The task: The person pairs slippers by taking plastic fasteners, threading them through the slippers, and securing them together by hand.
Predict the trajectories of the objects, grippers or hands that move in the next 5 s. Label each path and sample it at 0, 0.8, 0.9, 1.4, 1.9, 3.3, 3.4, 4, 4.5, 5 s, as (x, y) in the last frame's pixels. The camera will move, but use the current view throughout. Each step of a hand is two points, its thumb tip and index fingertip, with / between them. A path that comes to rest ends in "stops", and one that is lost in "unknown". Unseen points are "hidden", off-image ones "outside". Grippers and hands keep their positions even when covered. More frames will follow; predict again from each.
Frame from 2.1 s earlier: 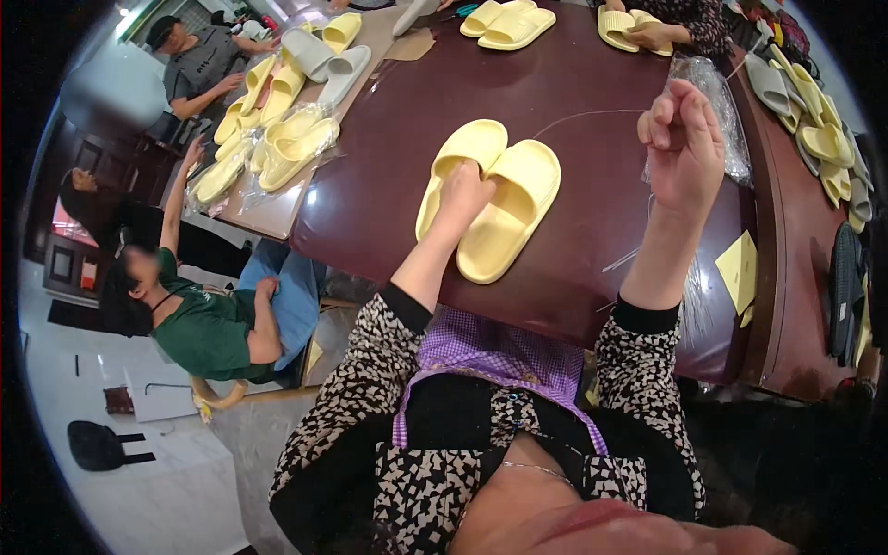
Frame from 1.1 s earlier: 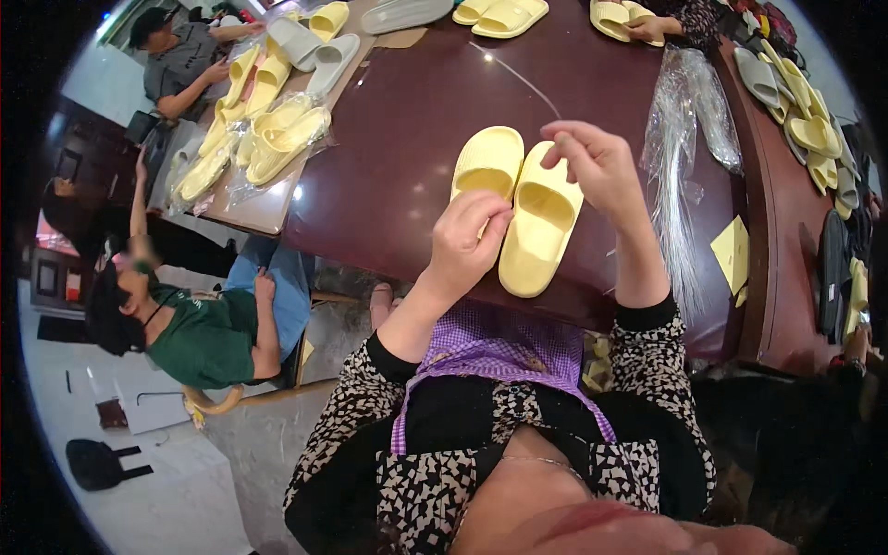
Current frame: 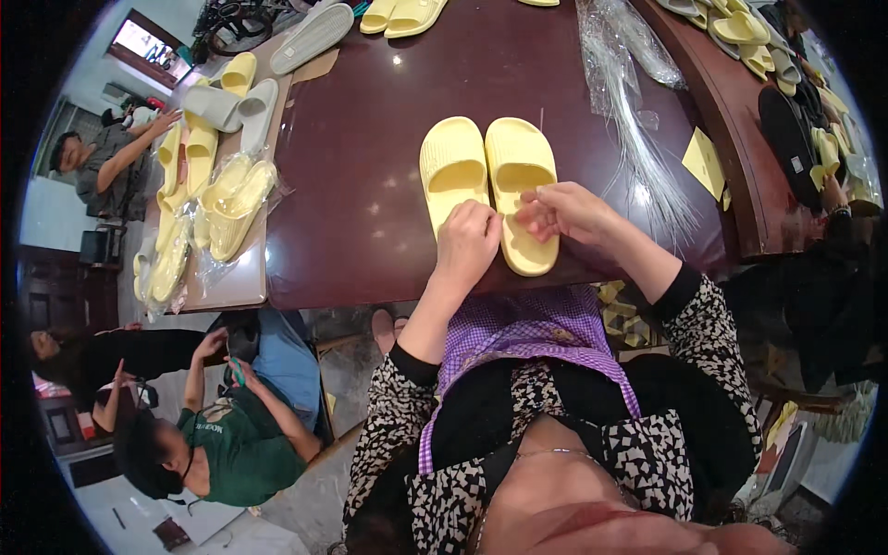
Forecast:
pair of yellow slippers: (490, 189) (490, 189) (490, 189) (490, 189) (490, 189) (494, 225) (495, 226) (494, 227) (496, 228) (493, 220)
clear plastic fastener: (519, 212) (510, 167) (509, 166) (465, 134) (457, 109) (449, 138) (450, 138) (453, 142) (458, 146) (483, 135)
left hand: (496, 217)/(490, 220) (484, 190)/(481, 187) (485, 189)/(480, 186) (485, 190)/(481, 186) (449, 167)/(446, 156) (435, 138)/(439, 136) (436, 138)/(440, 137) (443, 140)/(446, 139) (451, 143)/(452, 143) (412, 143)/(407, 134)
right hand: (540, 188)/(526, 198) (530, 125)/(535, 122) (531, 123)/(535, 121) (453, 122)/(455, 121) (459, 112)/(459, 114) (458, 137)/(455, 139) (459, 139)/(455, 141) (462, 140)/(459, 142) (463, 142)/(460, 144) (501, 129)/(499, 125)

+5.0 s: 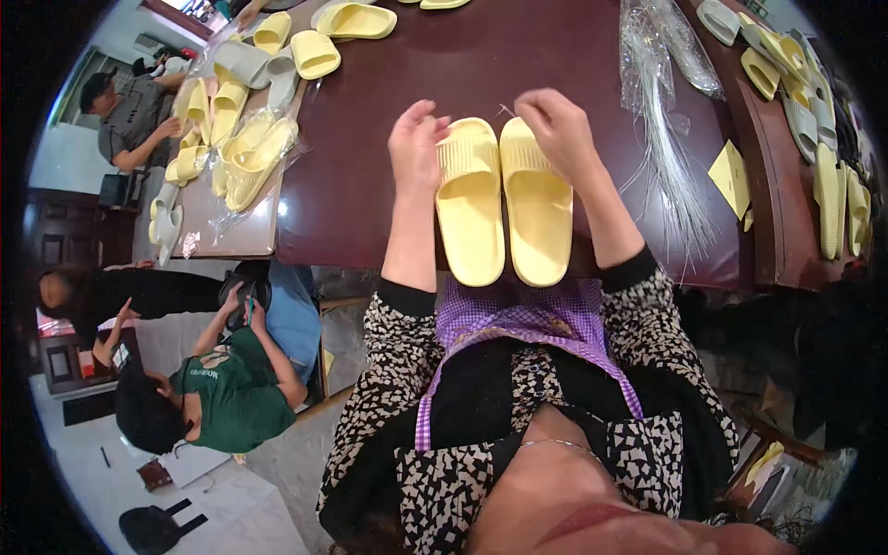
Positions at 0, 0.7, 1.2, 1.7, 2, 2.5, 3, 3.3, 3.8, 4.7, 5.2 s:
pair of yellow slippers: (504, 200) (546, 178) (782, 131) (782, 140) (782, 140) (782, 140) (782, 140) (782, 140) hidden hidden hidden
clear plastic fastener: hidden hidden hidden hidden hidden hidden (660, 159) (680, 144) (628, 152) (542, 140) (382, 222)
left hand: (433, 115)/(429, 105) (404, 141)/(403, 132) (414, 134)/(414, 126) stops
right hand: (522, 110)/(521, 106) (542, 174)/(546, 166) (782, 107)/(781, 105) (684, 141)/(687, 138) (670, 138)/(676, 138) (670, 163)/(666, 151) (674, 163)/(664, 153) (680, 152)/(681, 147) (636, 153)/(636, 149) (660, 122)/(652, 106) (677, 98)/(671, 81)

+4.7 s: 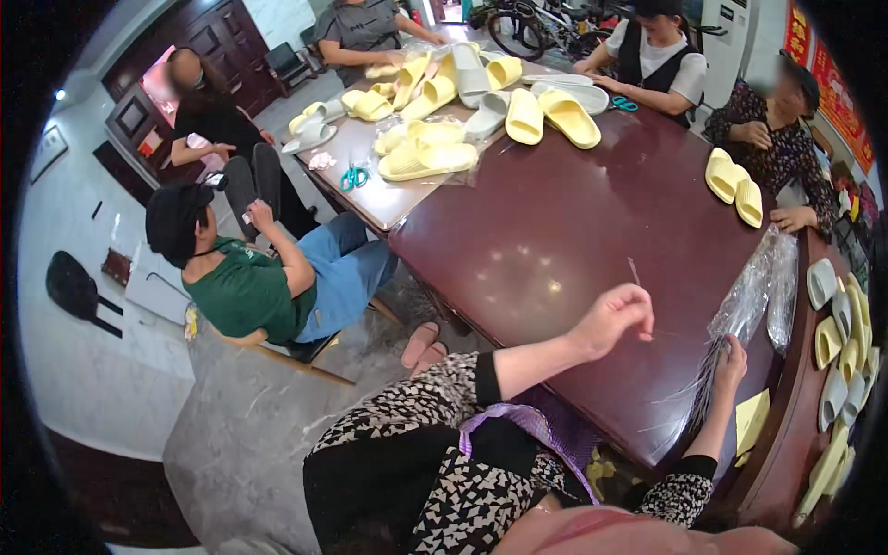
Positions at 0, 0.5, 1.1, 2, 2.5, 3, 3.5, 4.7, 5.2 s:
pair of black slippers: (254, 183) (254, 183) (254, 183) (254, 183) (254, 183) (254, 183) (254, 183) (602, 289) (608, 289)
clear plastic fastener: (647, 308) (505, 279) (529, 284) (526, 303) (539, 312) (553, 322) (589, 329) (710, 338) (747, 364)
left hand: (645, 305)/(646, 307) (484, 265)/(488, 264) (509, 274)/(514, 270) (495, 279)/(499, 279) (482, 291)/(486, 288) (519, 300)/(525, 296) (545, 320)/(552, 308) (609, 280)/(598, 269) (655, 383)/(666, 370)
right hand: (726, 350)/(729, 335) (751, 338)/(755, 321) (557, 318)/(551, 298) (842, 296)/(806, 190) (833, 340)/(819, 288) (599, 325)/(594, 301) (609, 324)/(607, 322) (730, 350)/(727, 346) (760, 367)/(755, 362)

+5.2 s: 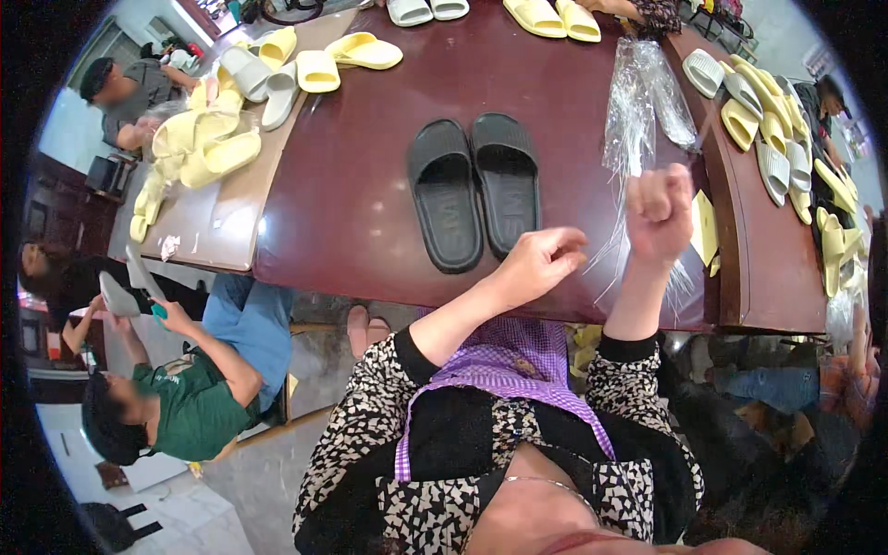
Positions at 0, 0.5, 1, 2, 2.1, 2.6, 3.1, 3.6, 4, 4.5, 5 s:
pair of black slippers: (475, 189) (475, 189) (475, 189) (475, 189) (475, 189) (475, 189) (475, 189) (475, 189) (475, 189) (475, 189) (493, 259)
clear plastic fastener: (666, 187) (624, 232) (492, 245) (495, 192) (498, 191) (510, 184) (506, 187) (496, 163) (465, 150) (481, 123) (482, 158)
left hand: (576, 251)/(581, 232) (584, 260)/(591, 228) (456, 227)/(473, 226) (468, 173)/(472, 173) (468, 173)/(471, 173) (467, 175)/(464, 168) (472, 175)/(464, 166) (471, 171)/(468, 160) (471, 170)/(471, 160) (454, 169)/(452, 155) (476, 168)/(478, 169)
right hand: (684, 183)/(674, 182) (691, 210)/(681, 210) (538, 223)/(532, 225) (508, 171)/(514, 159) (516, 178)/(520, 163) (546, 142)/(544, 131) (517, 116)/(527, 108) (500, 92)/(507, 91) (437, 129)/(440, 128) (478, 118)/(479, 121) (487, 152)/(486, 154)

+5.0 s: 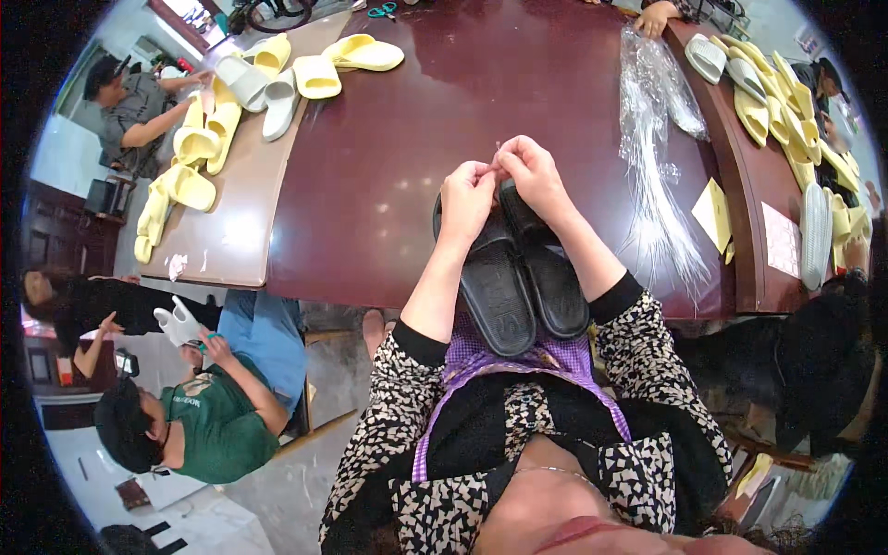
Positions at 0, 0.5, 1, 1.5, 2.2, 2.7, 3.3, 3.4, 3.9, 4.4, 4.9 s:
pair of black slippers: (516, 264) (521, 264) (523, 263) (522, 264) (520, 268) (521, 267) (518, 261) (516, 265) (508, 251) (516, 230) (764, 140)
clear plastic fastener: (497, 160) (499, 163) (509, 164) (504, 169) (500, 176) (503, 175) (500, 166) (488, 181) hidden hidden hidden
left hand: (492, 171)/(494, 172) (494, 160)/(497, 159) (504, 160)/(505, 160) (498, 163)/(502, 166) (494, 168)/(500, 172) (494, 170)/(497, 172) (481, 168)/(488, 163) (445, 180)/(446, 170) (382, 231)/(381, 222) (380, 233)/(382, 226) (374, 232)/(375, 223)
right hand: (502, 154)/(501, 156) (518, 162)/(513, 160) (516, 166)/(513, 161) (512, 169)/(511, 166) (509, 174)/(508, 171) (511, 171)/(512, 156) (546, 157)/(544, 152) (559, 189)/(556, 188) (507, 254)/(527, 239) (522, 227)/(535, 220) (807, 120)/(807, 110)

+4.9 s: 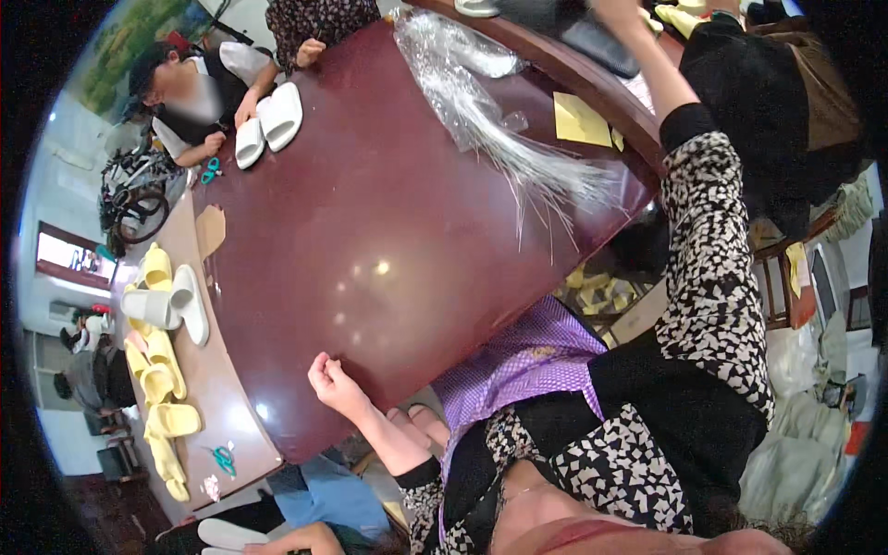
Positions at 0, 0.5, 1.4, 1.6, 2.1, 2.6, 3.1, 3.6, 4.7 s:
pair of black slippers: (569, 22) (613, 21) stops
pair of light grey slippers: (230, 538) (230, 538) (230, 538) (230, 538) (230, 538) (230, 538) (230, 538) (230, 538) (358, 285)
clear plastic fastener: hidden (495, 135) (473, 175) (472, 192) (468, 198) (424, 221) (304, 344) (398, 276) (409, 222)
left hand: (328, 363)/(324, 355) (325, 361)/(320, 353) (455, 212)/(454, 203) (474, 200)/(476, 197) (468, 197)/(469, 194) (425, 227)/(421, 240) (316, 344)/(320, 351) (376, 320)/(377, 314) (348, 272)/(339, 279)
right hand: outside (492, 129)/(496, 130) (471, 165)/(474, 171) (464, 173)/(467, 178) (456, 183)/(458, 189) (498, 156)/(486, 142) (486, 145)/(471, 134) (397, 275)/(387, 287) (406, 228)/(398, 243)

